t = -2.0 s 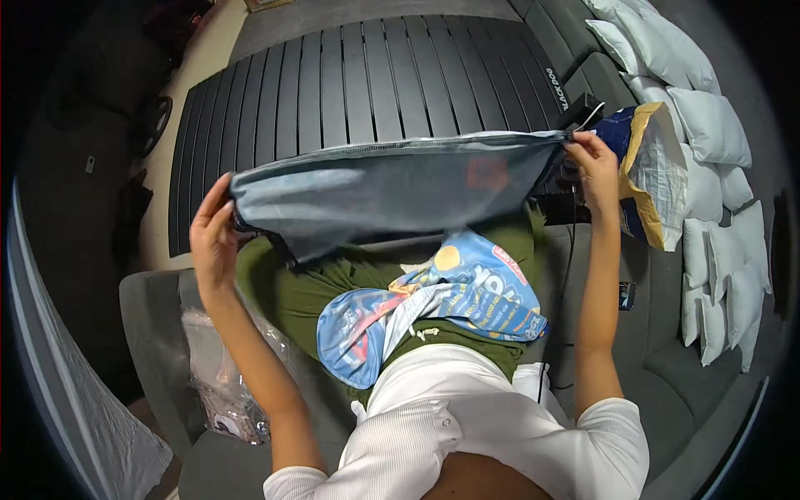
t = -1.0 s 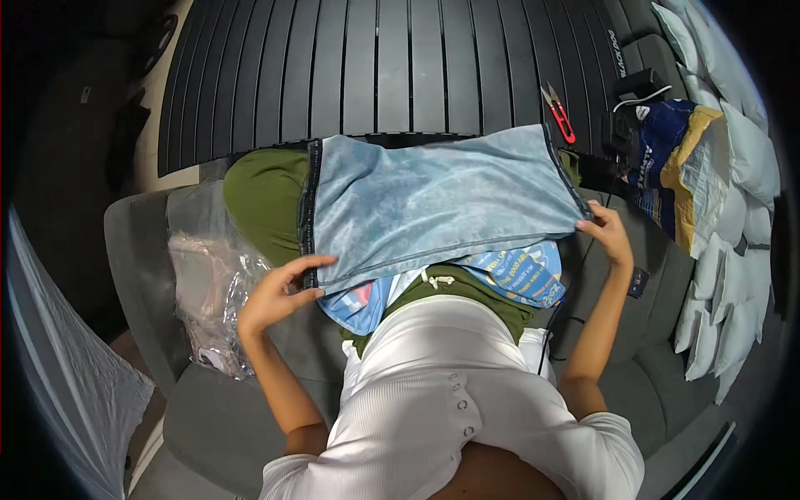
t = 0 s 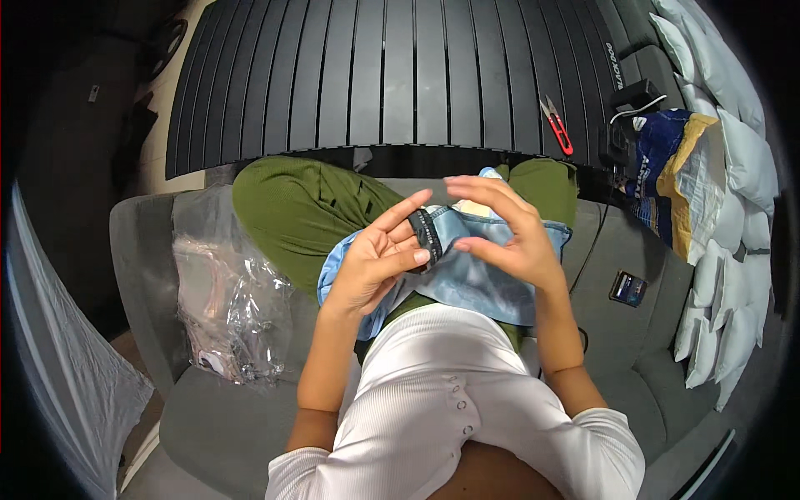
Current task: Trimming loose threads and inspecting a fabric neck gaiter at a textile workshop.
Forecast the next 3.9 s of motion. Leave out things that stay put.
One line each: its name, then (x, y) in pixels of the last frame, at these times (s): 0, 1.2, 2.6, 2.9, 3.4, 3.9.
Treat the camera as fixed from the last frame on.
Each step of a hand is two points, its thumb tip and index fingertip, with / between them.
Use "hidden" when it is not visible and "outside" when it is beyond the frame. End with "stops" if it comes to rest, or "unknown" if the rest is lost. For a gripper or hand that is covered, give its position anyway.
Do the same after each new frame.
gray-blue neck gaiter with black trim: (481, 278) (474, 281) (478, 305) (479, 322) (484, 328) (504, 327)
left hand: (426, 255)/(422, 194) (451, 262)/(453, 211) (473, 360)/(479, 348) (458, 404)/(462, 397) (461, 425)/(465, 414) (470, 436)/(476, 417)
right hand: (462, 240)/(459, 205) (466, 247)/(468, 246) (479, 337)/(479, 341) (499, 419)/(493, 388) (518, 421)/(525, 400) (552, 398)/(552, 381)

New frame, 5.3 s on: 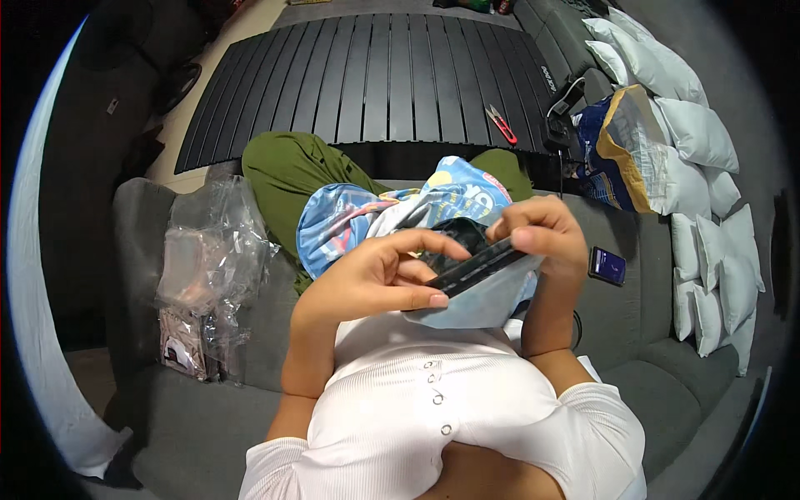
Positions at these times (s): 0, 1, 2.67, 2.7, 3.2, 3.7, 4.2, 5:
gray-blue neck gaiter with black trim: (481, 290) (493, 264) (467, 275) (467, 275) (491, 257) (499, 250) (513, 261) (490, 220)
left hand: (437, 301)/(449, 251) (416, 304)/(405, 301) (428, 256)/(435, 275) (429, 261)/(436, 275) (426, 287)/(439, 271) (420, 291)/(435, 270) (404, 311)/(400, 293) (378, 222)/(373, 201)
right hand: (515, 237)/(535, 246) (532, 185)/(542, 203) (471, 238)/(477, 251) (479, 229)/(485, 246) (549, 180)/(545, 208) (571, 164)/(566, 192) (632, 185)/(618, 203) (581, 178)/(583, 170)

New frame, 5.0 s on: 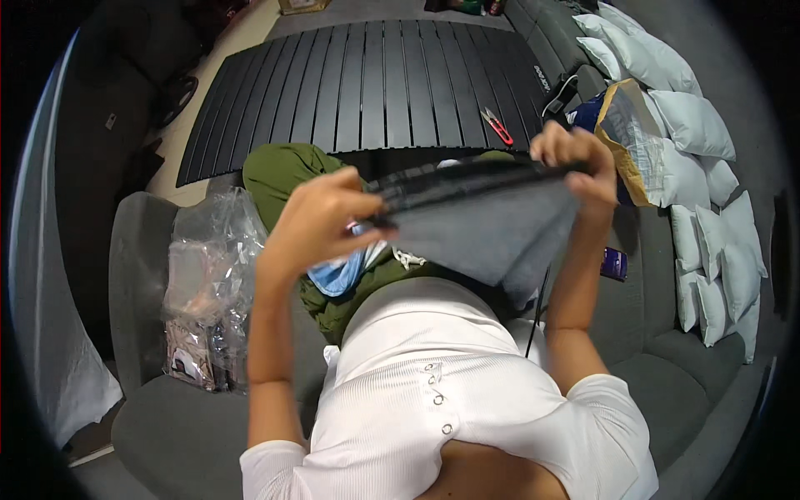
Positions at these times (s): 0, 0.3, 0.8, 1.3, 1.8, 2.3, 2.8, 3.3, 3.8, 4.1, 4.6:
gray-blue neck gaiter with black trim: (488, 225) (454, 98) (355, 230) (306, 241) (312, 208) (370, 168) (382, 164) (397, 165) (400, 163) (396, 125) (396, 136)
left hand: (379, 232)/(373, 211) (331, 72)/(317, 42) (294, 225)/(276, 220) (234, 260)/(220, 239) (235, 201)/(221, 188) (434, 127)/(429, 128) (393, 108)/(394, 120) (402, 116)/(414, 100) (412, 118)/(425, 102) (425, 112)/(428, 83) (429, 122)/(432, 96)
right hand: (575, 179)/(577, 171) (558, 73)/(570, 62) (378, 329)/(367, 322) (385, 184)/(392, 183) (387, 151)/(388, 154) (466, 124)/(462, 129) (497, 111)/(489, 124) (524, 110)/(522, 127) (518, 106)/(512, 114) (483, 89)/(482, 99) (446, 111)/(450, 102)

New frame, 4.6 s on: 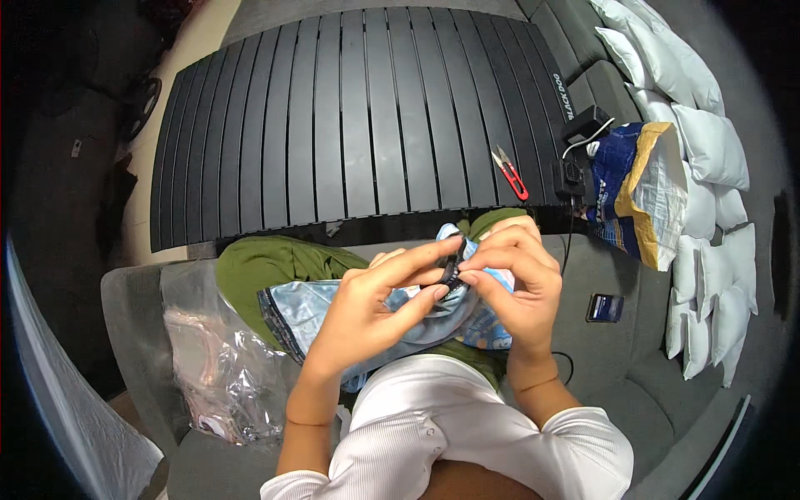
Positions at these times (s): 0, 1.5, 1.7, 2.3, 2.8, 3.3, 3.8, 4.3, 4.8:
left hand: (441, 294)/(447, 244) (422, 289)/(433, 279) (412, 267)/(408, 255) (422, 268)/(431, 272) (408, 263)/(429, 277) (420, 279)/(423, 294) (420, 279)/(423, 286) (415, 269)/(420, 277) (416, 272)/(425, 279)
right hand: (465, 279)/(472, 265) (451, 268)/(433, 259) (469, 228)/(478, 244) (482, 221)/(486, 246) (468, 229)/(471, 255) (452, 238)/(458, 241) (437, 287)/(445, 274) (456, 269)/(465, 263) (439, 278)/(444, 267)

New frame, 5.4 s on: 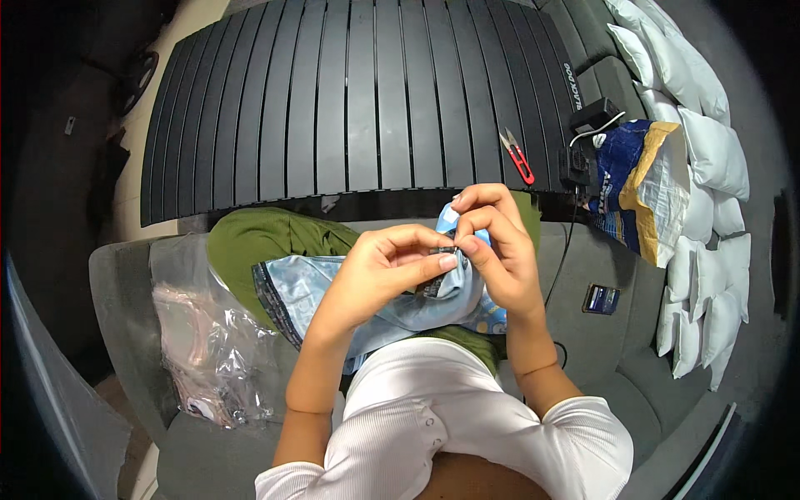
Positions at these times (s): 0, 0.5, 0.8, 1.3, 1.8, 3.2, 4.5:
gray-blue neck gaiter with black trim: (398, 312) (404, 308) (408, 302) (417, 292) (416, 289) (428, 292) (414, 306)
red thread snips: (519, 157) (519, 157) (519, 157) (515, 152) (531, 172) (527, 232) (484, 265)
left hand: (448, 264)/(452, 247) (454, 244)/(463, 250) (449, 240)/(456, 249) (438, 219)/(441, 212) (452, 236)/(456, 202) (462, 252)/(463, 219) (459, 262)/(456, 251)
right hand: (462, 242)/(464, 243) (467, 231)/(462, 236) (480, 220)/(474, 225) (512, 159)/(535, 155) (526, 169)/(529, 167) (478, 232)/(513, 239) (472, 280)/(485, 275)

